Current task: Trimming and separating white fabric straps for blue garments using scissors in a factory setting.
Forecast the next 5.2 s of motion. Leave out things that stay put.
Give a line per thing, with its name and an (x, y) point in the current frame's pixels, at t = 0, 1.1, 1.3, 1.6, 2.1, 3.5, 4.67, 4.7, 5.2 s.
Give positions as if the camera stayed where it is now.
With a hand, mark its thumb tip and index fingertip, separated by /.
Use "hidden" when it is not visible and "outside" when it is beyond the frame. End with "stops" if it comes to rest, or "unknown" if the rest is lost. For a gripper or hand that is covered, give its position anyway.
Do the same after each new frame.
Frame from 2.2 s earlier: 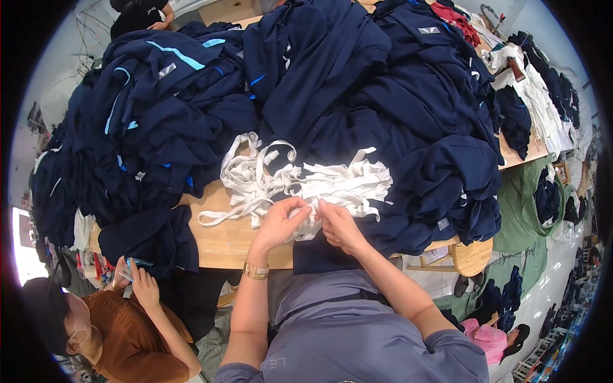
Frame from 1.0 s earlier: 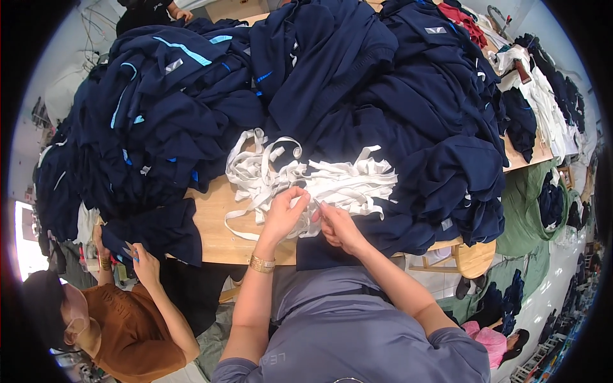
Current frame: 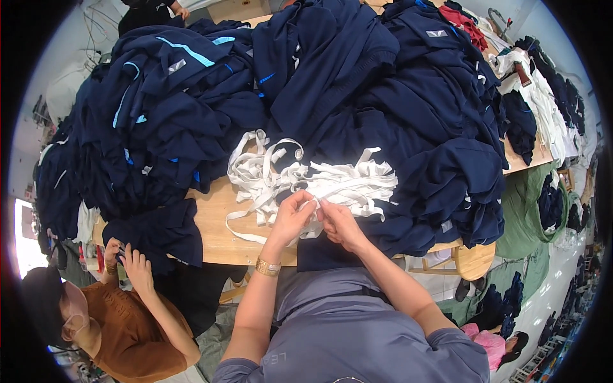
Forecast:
red-handled thread snips: (319, 202) (350, 182) (351, 179) (382, 166) (395, 178) (320, 207) (394, 167) (384, 175) (318, 206)
white fabric strap: (312, 201) (324, 195) (326, 194) (341, 190) (344, 190) (314, 207) (343, 191) (339, 192) (313, 204)
left hand: (315, 202)/(314, 206) (325, 211)/(320, 193) (329, 208)/(322, 187) (323, 205)/(324, 199) (312, 206)/(309, 207) (317, 209)/(314, 214) (307, 204)/(305, 207) stops
right hand: (325, 200)/(323, 220) (339, 183)/(338, 191) (342, 181)/(342, 194) (368, 172)/(369, 175) (391, 175)/(380, 186) (325, 203)/(325, 225) (391, 165)/(388, 173) (382, 172)/(375, 183) (323, 203)/(320, 225)

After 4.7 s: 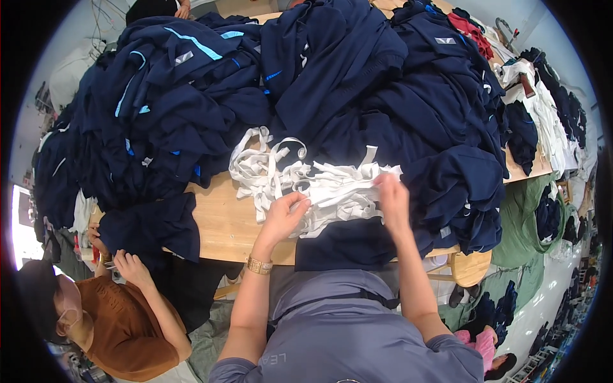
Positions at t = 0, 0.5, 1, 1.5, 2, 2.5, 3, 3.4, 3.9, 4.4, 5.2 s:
red-handled thread snips: (386, 178) (318, 206) (318, 207) (346, 197) (407, 167) (403, 171) (343, 125) (367, 145) (405, 160) (405, 167) (314, 201)
white fabric strap: (340, 193) (314, 204) (314, 206) (316, 206) (348, 183) (345, 181) hidden hidden hidden hidden hidden
white fabric strap: (283, 147) (283, 147) (283, 147) (283, 147) (283, 147) (274, 149) (316, 117) (305, 151) (350, 185) (344, 189) (305, 201)
left hand: (308, 204)/(305, 206) (311, 205)/(309, 209) (312, 208)/(309, 211) (317, 213)/(312, 210) (302, 194)/(302, 200) (285, 154)/(277, 145) (315, 111)/(306, 112) (276, 151)/(270, 153) (311, 198)/(307, 202) (304, 198)/(300, 200) (308, 201)/(307, 202)
right hand: (384, 175)/(377, 185) (324, 203)/(320, 225) (321, 203)/(322, 224) (332, 196)/(334, 204) (396, 167)/(400, 173) (389, 167)/(393, 165) (318, 135)/(320, 128) (351, 151)/(352, 163) (394, 163)/(401, 175) (398, 169)/(387, 179) (320, 198)/(314, 219)

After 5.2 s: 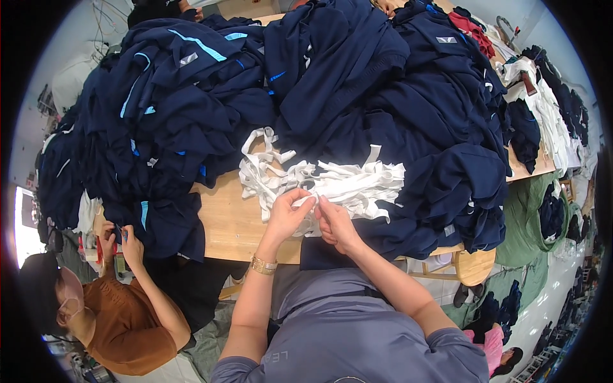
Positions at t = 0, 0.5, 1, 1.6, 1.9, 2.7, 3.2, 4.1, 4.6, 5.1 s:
red-handled thread snips: (319, 200) (322, 198) (406, 154) (349, 202) (318, 198) (318, 197) (327, 192) (367, 144) (428, 152) (327, 208)
white fabric strap: (310, 200) (313, 200) (350, 174) (316, 192) (311, 193) (311, 196) (317, 195) (328, 167) (357, 174) (313, 193)
left hand: (313, 200)/(312, 201) (316, 203)/(314, 202) (308, 194)/(307, 197) (309, 192)/(306, 195) (311, 195)/(307, 196) (313, 197)/(314, 201) (317, 199)/(313, 199) (309, 189)/(305, 173) (299, 191)/(297, 193) (307, 195)/(306, 195)
right hand: (324, 197)/(319, 218) (326, 194)/(323, 216) (390, 157)/(389, 164) (358, 195)/(339, 210) (325, 195)/(317, 216) (322, 194)/(319, 214) (327, 194)/(323, 209) (350, 154)/(354, 159) (418, 153)/(419, 156) (333, 203)/(319, 221)

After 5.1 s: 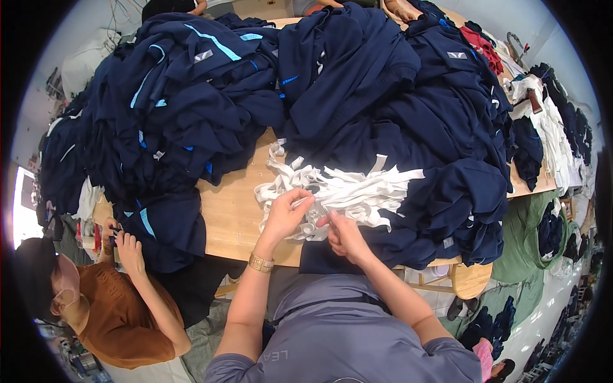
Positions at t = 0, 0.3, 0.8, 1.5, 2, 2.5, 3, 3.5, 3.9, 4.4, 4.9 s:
red-handled thread snips: (329, 214) (323, 205) (322, 203) (329, 197) (457, 150) (436, 156) (382, 198) (355, 196) (354, 198) (340, 198) (339, 199)
white fabric strap: (316, 198) (314, 196) (316, 199) (318, 196) (360, 171) (345, 186) (352, 184) (347, 189) (343, 189) (338, 194) (336, 197)
left hand: (311, 199)/(309, 200) (312, 200)/(309, 203) (315, 202)/(314, 202) (322, 211)/(321, 205) (286, 185)/(285, 191) (273, 200)/(267, 199) (343, 193)/(338, 183) (343, 191)/(333, 185) (337, 188)/(335, 195) (335, 196)/(333, 201) (336, 200)/(331, 206)
right hand: (335, 209)/(320, 225) (329, 201)/(316, 218) (329, 201)/(318, 219) (326, 201)/(320, 214) (444, 147)/(438, 154) (428, 156)/(429, 164) (387, 192)/(366, 201) (360, 194)/(342, 204) (358, 195)/(341, 206) (346, 198)/(332, 213) (344, 198)/(336, 217)

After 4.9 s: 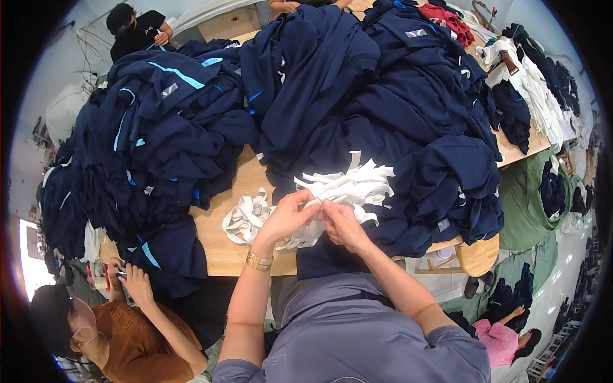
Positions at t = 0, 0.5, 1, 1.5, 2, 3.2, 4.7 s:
red-handled thread snips: (322, 203) (327, 196) (403, 151) (318, 153) (380, 60) (416, 161) (318, 204)
white fabric strap: (316, 202) (313, 203) (351, 181) (358, 178) hidden hidden hidden
white fabric strap: (245, 217) (245, 217) (248, 208) (239, 176) (224, 145) (339, 182) (310, 200)
left hand: (319, 205)/(316, 211) (322, 209)/(318, 204) (273, 210)/(267, 203) (252, 172)/(251, 172) (233, 166)/(239, 168) (306, 200)/(303, 203) (309, 201)/(309, 204)
right hand: (327, 201)/(323, 220) (324, 198)/(323, 212) (389, 155)/(396, 161) (297, 167)/(303, 164) (347, 73)/(350, 75) (407, 159)/(402, 164) (323, 200)/(314, 218)

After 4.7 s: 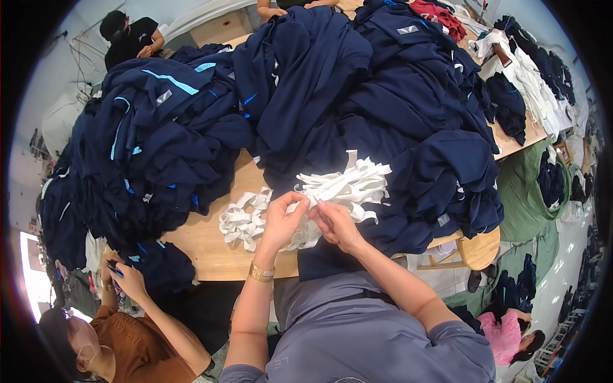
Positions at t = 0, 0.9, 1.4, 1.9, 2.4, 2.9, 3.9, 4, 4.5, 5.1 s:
red-handled thread snips: (317, 204) (316, 201) (396, 145) (343, 206) (309, 202) (309, 203) (404, 153) (404, 154) (402, 157) (321, 210)
white fabric strap: (308, 200) (308, 198) (341, 173) (313, 194) (304, 198) (304, 201) (342, 180) (343, 181) (340, 184) (316, 194)
left hand: (308, 202)/(308, 204) (310, 206)/(310, 208) (299, 199)/(300, 202) (301, 199)/(302, 205) (302, 201)/(308, 211) (304, 205)/(308, 215) (295, 202)/(297, 207) (295, 201)/(296, 204) (307, 204)/(302, 202) (308, 205)/(307, 206)
right hand: (322, 200)/(314, 219) (321, 199)/(317, 217) (382, 149)/(383, 160) (345, 200)/(333, 213) (314, 200)/(308, 218) (313, 199)/(310, 217) (393, 154)/(391, 162) (393, 156)/(391, 163) (395, 160)/(395, 158) (323, 207)/(317, 221)

